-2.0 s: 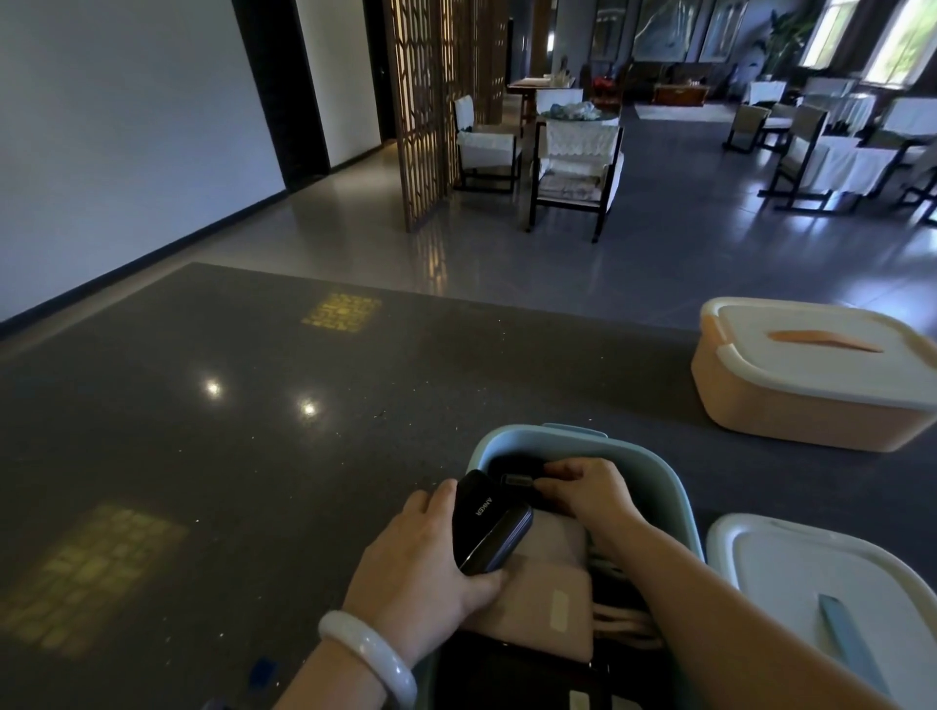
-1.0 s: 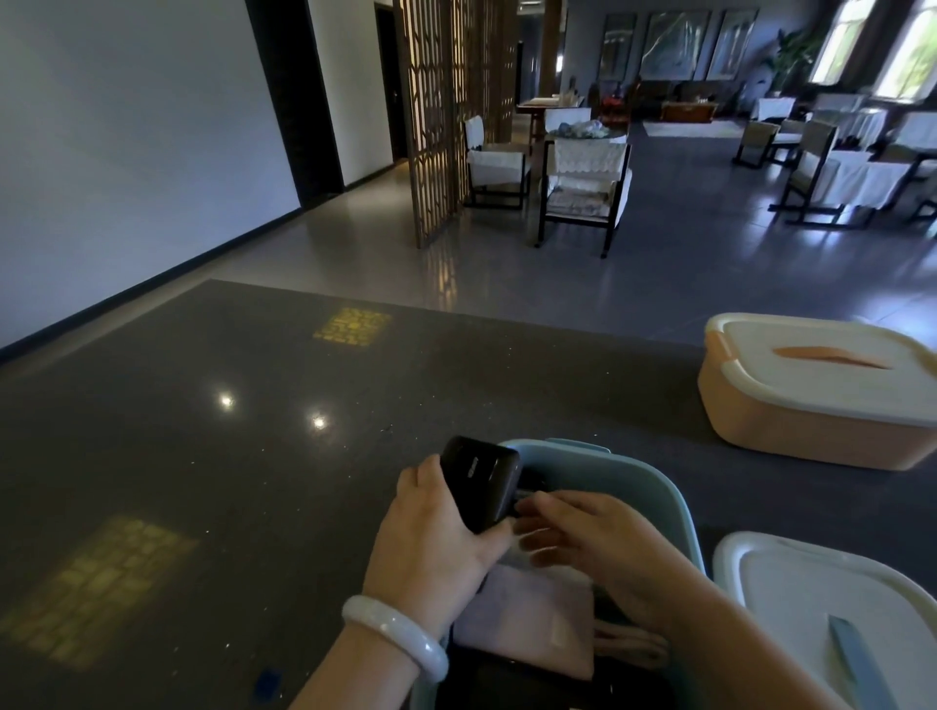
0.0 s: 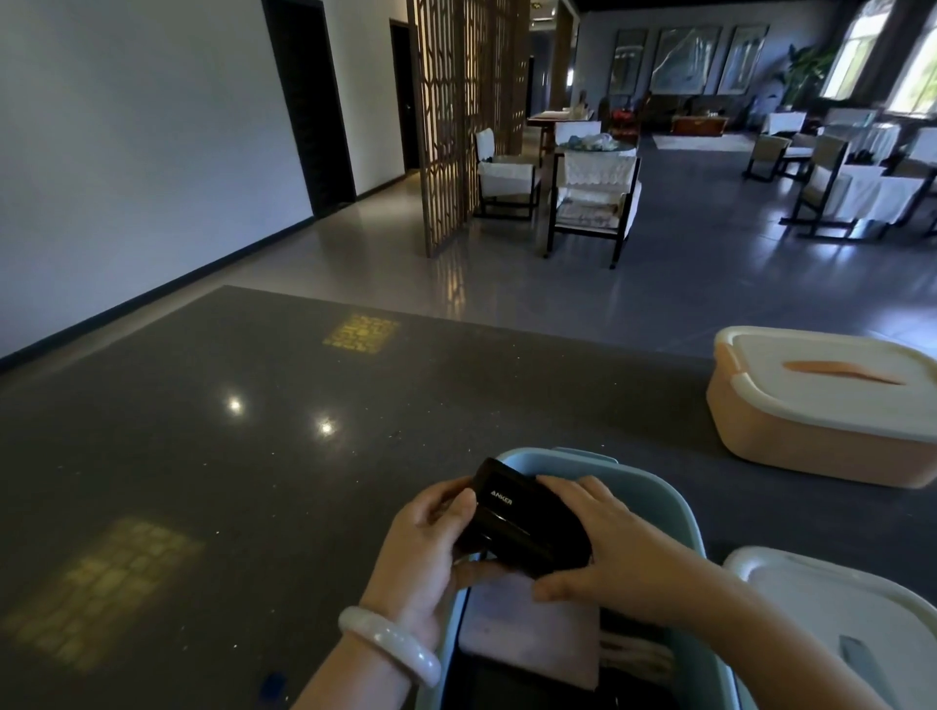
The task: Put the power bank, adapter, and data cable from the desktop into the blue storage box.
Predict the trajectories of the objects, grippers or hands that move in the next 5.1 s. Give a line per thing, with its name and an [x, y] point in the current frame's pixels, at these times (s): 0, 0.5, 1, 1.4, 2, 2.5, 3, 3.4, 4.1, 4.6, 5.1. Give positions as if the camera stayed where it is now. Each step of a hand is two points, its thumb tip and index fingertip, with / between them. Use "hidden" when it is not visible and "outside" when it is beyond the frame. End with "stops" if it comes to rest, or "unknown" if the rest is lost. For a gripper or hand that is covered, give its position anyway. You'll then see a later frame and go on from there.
large black power bank: [524, 520] [551, 516] [530, 545] [536, 545] [545, 550] hidden hidden hidden hidden hidden hidden
left hand: [474, 498]/[485, 488] [482, 546]/[473, 504] [481, 559]/[464, 498] [476, 561]/[461, 498] [476, 561]/[463, 499] [386, 608]/[377, 567] outside unknown
right hand: [529, 594]/[521, 483] [566, 557]/[562, 472] [555, 574]/[543, 499] [559, 575]/[543, 507] [558, 575]/[542, 507] [450, 533]/[431, 492] outside unknown

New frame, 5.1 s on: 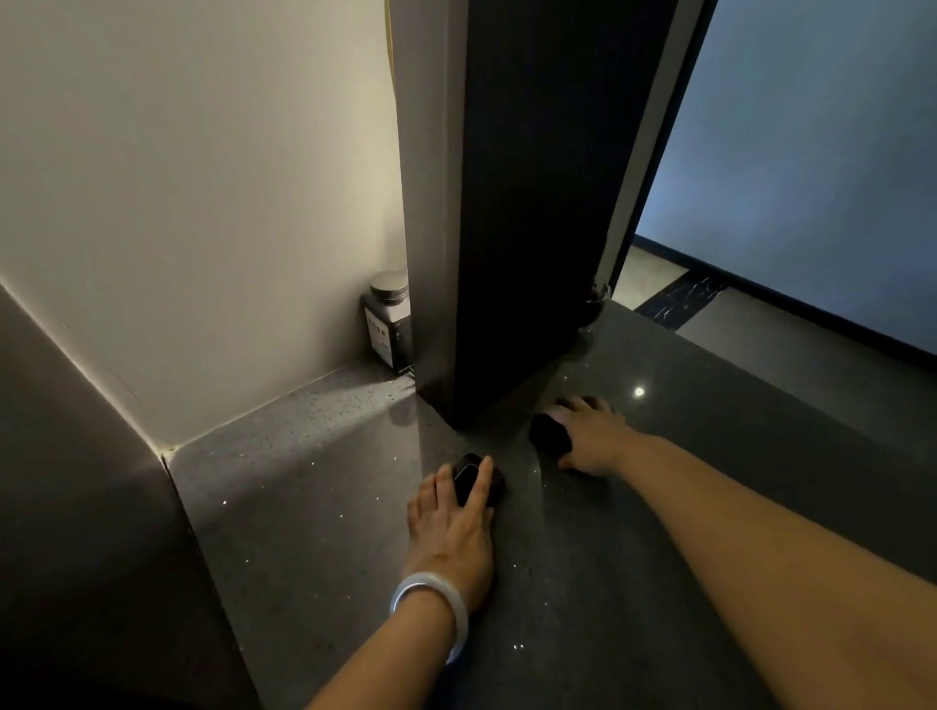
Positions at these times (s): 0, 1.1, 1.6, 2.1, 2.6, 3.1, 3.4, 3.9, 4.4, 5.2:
small black adapter with silver outline: [471, 485] outside hidden hidden hidden hidden hidden hidden hidden hidden
small black adapter with silver outline: [561, 432] outside hidden hidden hidden hidden hidden hidden hidden hidden
left hand: [491, 509]/[480, 452] outside unknown
right hand: [558, 460]/[538, 401] outside unknown

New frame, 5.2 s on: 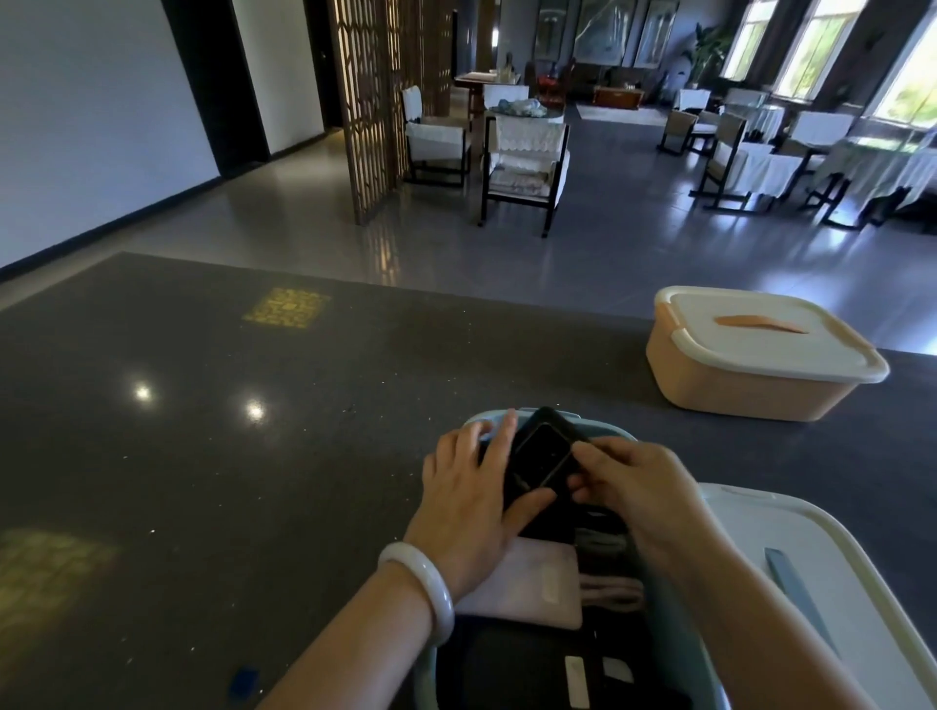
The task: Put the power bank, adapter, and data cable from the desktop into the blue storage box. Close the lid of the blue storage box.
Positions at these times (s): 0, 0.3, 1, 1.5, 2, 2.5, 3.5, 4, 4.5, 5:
small black adapter with silver outline: [537, 454] [608, 453] [602, 477] [591, 474] stops
left hand: [545, 490]/[516, 409] [501, 482]/[481, 428] [494, 489]/[475, 428] [492, 489]/[474, 428] [494, 490]/[478, 429] [492, 488]/[475, 430] [493, 491]/[474, 433] [500, 504]/[473, 439] [492, 551]/[473, 474] [542, 555]/[519, 477]
right hand: [574, 450]/[564, 452] [628, 445]/[625, 443] [616, 478]/[614, 474] [611, 473]/[605, 457] [609, 464]/[611, 442] [606, 468]/[597, 442] [605, 468]/[600, 443] [593, 548]/[574, 502] [589, 592]/[566, 565] [635, 556]/[623, 509]

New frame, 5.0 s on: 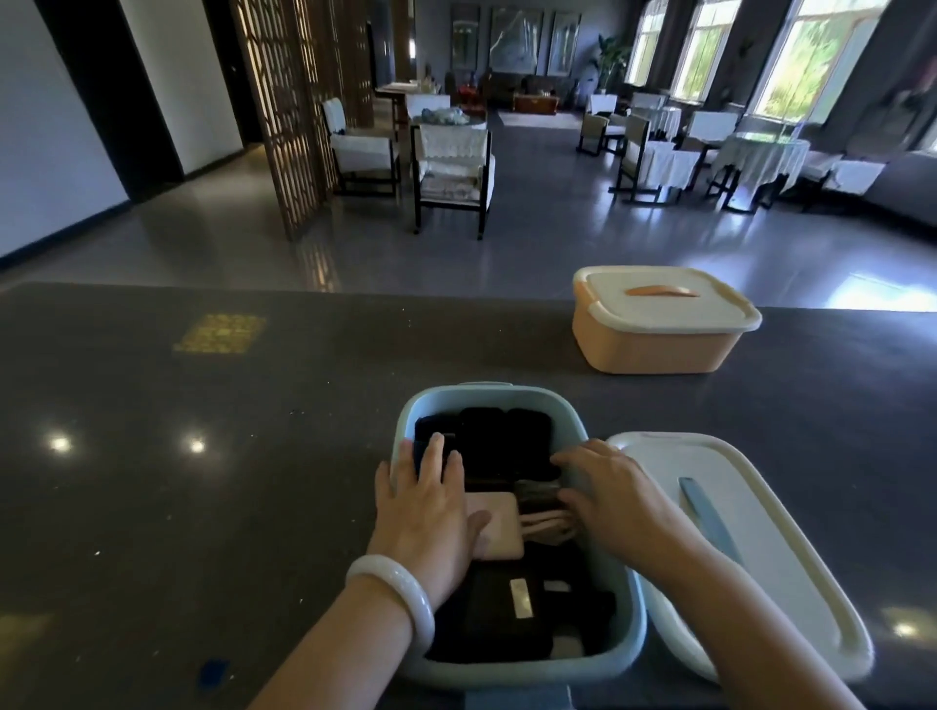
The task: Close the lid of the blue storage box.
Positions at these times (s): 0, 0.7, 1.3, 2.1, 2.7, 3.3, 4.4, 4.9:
white lid with blue handle: [717, 534] [717, 534] [716, 530] [530, 445] [499, 497] [501, 504] stops
left hand: [482, 500]/[457, 438] [722, 552]/[679, 485] [707, 558]/[649, 502] [466, 478]/[437, 448] [395, 525]/[390, 479] [430, 514]/[410, 451] [457, 530]/[452, 474] [521, 450]/[493, 403]
right hand: [562, 489]/[549, 452] [807, 549]/[808, 503] [805, 547]/[806, 522] [624, 458]/[631, 432] [610, 522]/[612, 483] [582, 519]/[600, 458] [523, 697]/[504, 552] [536, 403]/[540, 381]

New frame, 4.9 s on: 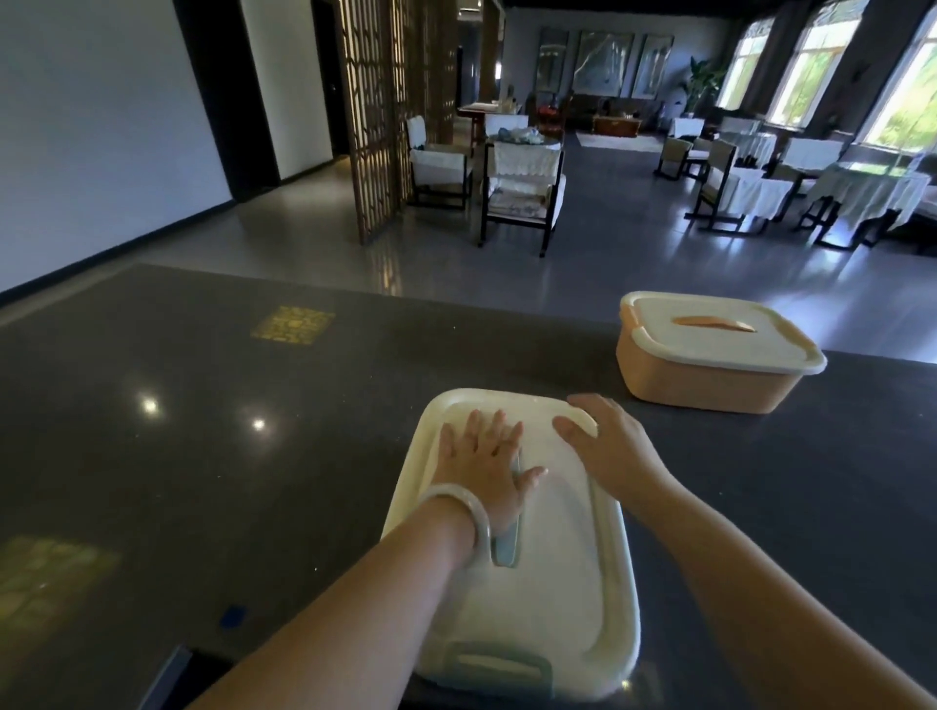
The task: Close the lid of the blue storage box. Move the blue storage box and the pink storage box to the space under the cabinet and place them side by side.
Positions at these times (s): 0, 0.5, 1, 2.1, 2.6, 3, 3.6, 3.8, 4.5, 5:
blue storage box: [498, 670] hidden hidden [567, 617] [534, 671] [520, 685] outside outside hidden hidden
white lid with blue handle: [508, 515] [501, 513] [500, 514] [546, 536] [537, 546] [536, 552] [725, 700] outside hidden hidden
left hand: [537, 462]/[517, 413] [535, 465]/[519, 413] [535, 465]/[519, 416] [454, 556]/[417, 493] [419, 520]/[380, 462] [417, 511]/[384, 536] [575, 575]/[539, 603] [834, 669]/[773, 688] outside unknown
right hand: [555, 418]/[564, 397] [506, 402]/[519, 408] [511, 396]/[519, 403] [672, 482]/[673, 503] [684, 539]/[686, 569] [667, 522]/[662, 555] outside outside unknown

